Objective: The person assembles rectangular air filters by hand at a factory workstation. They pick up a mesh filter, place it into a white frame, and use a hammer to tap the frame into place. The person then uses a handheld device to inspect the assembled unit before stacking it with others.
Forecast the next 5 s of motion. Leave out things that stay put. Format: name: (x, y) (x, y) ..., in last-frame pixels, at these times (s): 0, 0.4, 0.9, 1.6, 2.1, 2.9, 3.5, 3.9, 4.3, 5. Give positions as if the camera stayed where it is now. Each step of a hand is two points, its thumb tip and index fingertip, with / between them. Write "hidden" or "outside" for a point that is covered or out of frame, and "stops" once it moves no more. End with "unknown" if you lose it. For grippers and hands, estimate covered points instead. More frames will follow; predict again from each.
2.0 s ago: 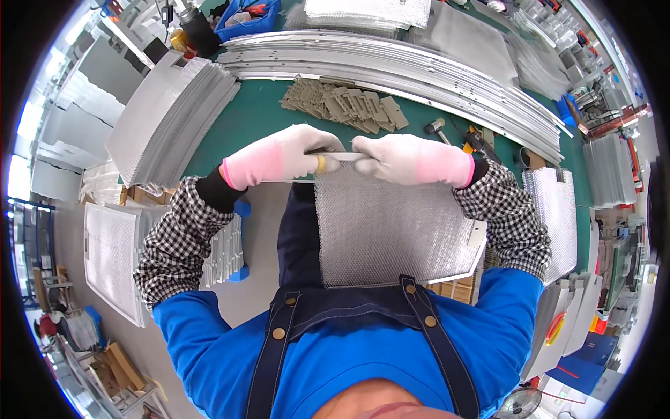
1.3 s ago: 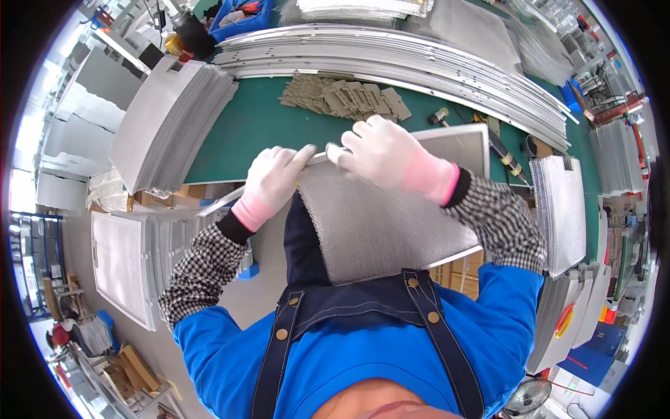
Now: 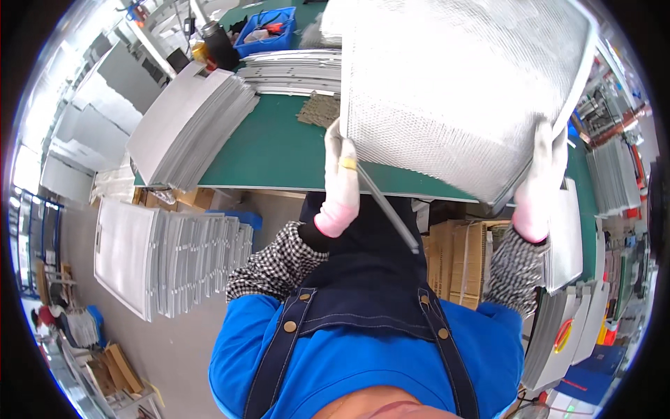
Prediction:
white-framed mesh filter: (461, 84) (383, 201) (350, 214) (339, 226) (356, 226) (310, 189) (354, 121) (374, 124) (384, 186) (359, 190)
left hand: (352, 141)/(348, 122) (336, 261)/(345, 247) (312, 167)/(311, 157) (329, 186)/(329, 176) (405, 183)/(402, 176) (296, 134)/(292, 128) (263, 90)/(258, 71) (277, 99)/(280, 104) (310, 141)/(313, 140) (367, 141)/(359, 126)
right hand: (533, 129)/(539, 104) (417, 167)/(409, 156) (391, 170)/(384, 165) (345, 180)/(345, 179) (422, 179)/(422, 187) (381, 212)/(383, 188) (451, 98)/(452, 79) (464, 118)/(462, 110) (437, 127)/(435, 116) (384, 131)/(379, 120)

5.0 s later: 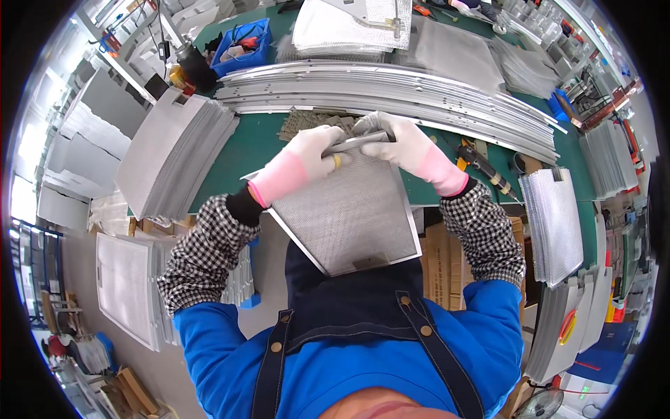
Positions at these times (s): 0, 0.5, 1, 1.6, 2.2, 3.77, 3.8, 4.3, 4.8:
white-framed mesh filter: (345, 209) (381, 213) (372, 213) (371, 218) (363, 220) (280, 141) (277, 143) (269, 132) (265, 137)
small hammer with black handle: hidden hidden hidden hidden hidden hidden hidden (388, 149) (387, 65)
left hand: (348, 159)/(340, 143) (348, 167)/(345, 152) (345, 173)/(327, 127) (326, 181)/(324, 165) (301, 180)/(302, 166) (376, 134)/(369, 103) (381, 135)/(369, 103) (366, 106)/(347, 89) (366, 109)/(348, 100)
right hand: (365, 146)/(360, 135) (385, 166)/(380, 148) (358, 172)/(357, 165) (370, 183)/(352, 169) (322, 184)/(322, 171) (397, 155)/(402, 145) (414, 153)/(421, 147) (408, 115)/(397, 129) (410, 81)/(386, 59)

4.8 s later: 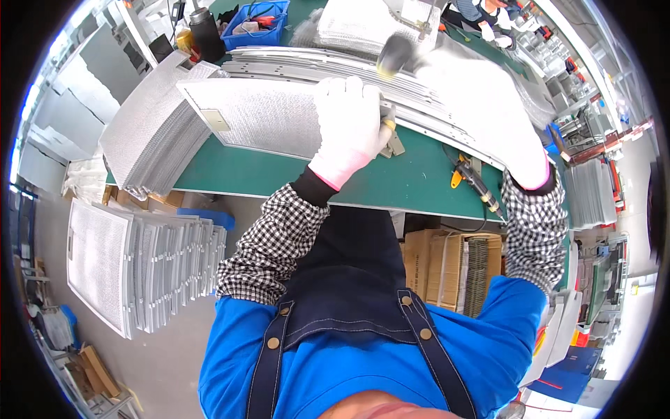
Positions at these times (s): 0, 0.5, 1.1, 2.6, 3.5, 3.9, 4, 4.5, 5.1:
white-framed mesh filter: (281, 117) (279, 112) (269, 122) (304, 110) (288, 126) (271, 186) (291, 164) (352, 202) (347, 202)
small hammer with black handle: (445, 79) (461, 143) (437, 151) (449, 179) stops
orange power screwdriver with gray feeder housing: (403, 13) (403, 13) (403, 13) (412, 22) (437, 59) (411, 73) (404, 77) (364, 54) (351, 54)
left hand: (388, 110)/(375, 98) (391, 108)/(374, 82) (378, 119)/(362, 107) (409, 132)/(407, 115) (392, 158)/(381, 123) (169, 179)/(183, 169) (186, 154)/(201, 145) (350, 172)/(352, 155) (331, 175)/(345, 151)
right hand: (443, 95)/(428, 69) (478, 124)/(464, 129) (428, 140)/(428, 126) outside (519, 26)/outside unknown

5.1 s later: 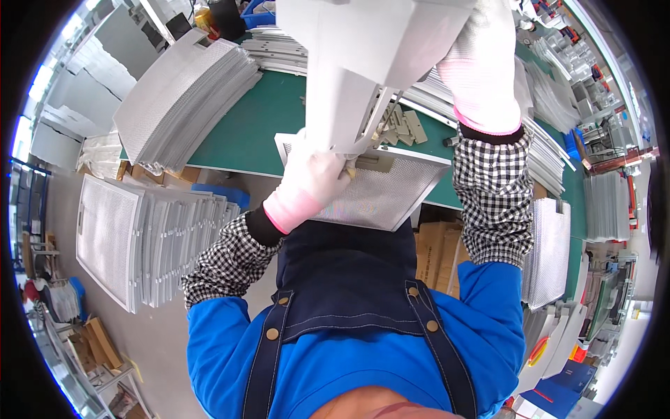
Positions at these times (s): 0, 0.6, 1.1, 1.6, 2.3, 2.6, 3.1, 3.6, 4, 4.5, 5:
white-framed mesh filter: (361, 189) (367, 191) (368, 197) (362, 208) (337, 167) (142, 120) (91, 248) (103, 237) stops
orange power screwdriver with gray feeder housing: (372, 37) (379, 40) (369, 60) (485, 164) outside outside stops
thin metal mesh sheet: hidden hidden hidden hidden hidden (565, 101) (556, 98) (547, 95) (558, 110) (557, 126) (510, 154)
notched metal mesh sheet: (165, 89) (165, 89) (165, 89) (165, 89) (165, 89) (165, 89) (165, 89) (165, 89) (145, 99) (187, 69) (318, 109)
left hand: (345, 160)/(361, 135) (361, 168)/(370, 142) (361, 170)/(366, 148) (360, 188)/(370, 170) (272, 157)/(272, 156) (71, 186)/(70, 179) (73, 295)/(75, 297) (82, 131)/(75, 128) (233, 50)/(228, 35) (194, 23)/(188, 15) (167, 30)/(201, 9)
right hand: outside outside outside (400, 31)/(379, 19) (539, 14)/outside (531, 87)/(544, 93) (538, 90)/(538, 88) (553, 103)/(554, 95) (597, 144)/(596, 134) (591, 173)/(594, 163) (536, 180)/(553, 168)

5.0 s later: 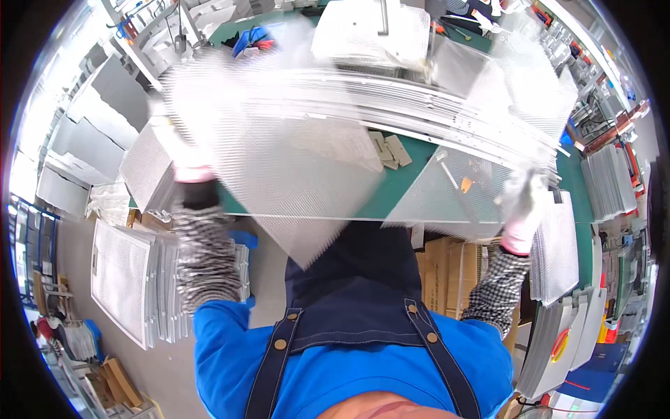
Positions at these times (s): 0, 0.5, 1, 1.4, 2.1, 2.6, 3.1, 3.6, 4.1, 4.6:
thin metal mesh sheet: (487, 157) (366, 222) (365, 215) (360, 207) (359, 218) hidden hidden hidden hidden hidden
notched metal mesh sheet: (283, 157) (363, 197) (363, 203) (360, 194) (356, 206) (359, 210) (359, 204) (374, 203) (366, 203) (358, 211)
thin metal mesh sheet: (368, 34) (368, 34) (368, 34) (374, 37) (357, 82) (366, 210) (353, 209) (357, 208) (356, 209) hidden
thin metal mesh sheet: (461, 65) (461, 65) (461, 65) (461, 65) (461, 65) (461, 65) (461, 65) (479, 73) (507, 60) (359, 211)
left hand: (158, 96)/(183, 72) (299, 129)/(330, 129) (301, 132)/(338, 132) (292, 140)/(324, 135) (290, 140)/(328, 138) (284, 138)/(331, 132) (290, 140)/(320, 136) (291, 141)/(321, 137) (291, 138)/(325, 135) (283, 135)/(327, 129)
right hand: (520, 175)/(536, 159) (419, 212)/(414, 196) (420, 210)/(417, 199) (420, 37)/(439, 26) (413, 95)/(414, 84) (411, 222)/(406, 211) (435, 201)/(430, 193) (488, 94)/(503, 93) (520, 109)/(523, 102) (414, 232)/(411, 210)

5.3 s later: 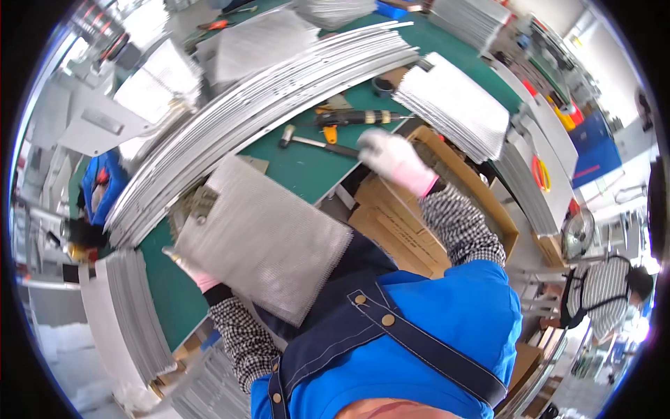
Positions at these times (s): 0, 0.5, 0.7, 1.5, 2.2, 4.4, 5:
notched metal mesh sheet: (262, 239) (260, 238) (258, 240) (262, 238) (261, 238) (284, 279) (273, 256)
notched metal mesh sheet: (461, 105) (459, 100) (459, 100) (451, 100) (458, 26) (260, 295) (259, 269)
small beige rectangular plate: hidden hidden hidden hidden hidden (254, 154) (227, 178)
left hand: (164, 245)/(185, 220) (163, 245)/(176, 228) (163, 244)/(176, 230) (164, 244)/(177, 227) (167, 245)/(186, 221) (230, 338)/(244, 253) (200, 257)/(219, 211)
right hand: (368, 156)/(368, 145) (455, 115)/(462, 90) (476, 101)/(494, 95) (467, 119)/(485, 100) (484, 71)/(493, 57) (261, 166)/(258, 143) (238, 170)/(237, 159)

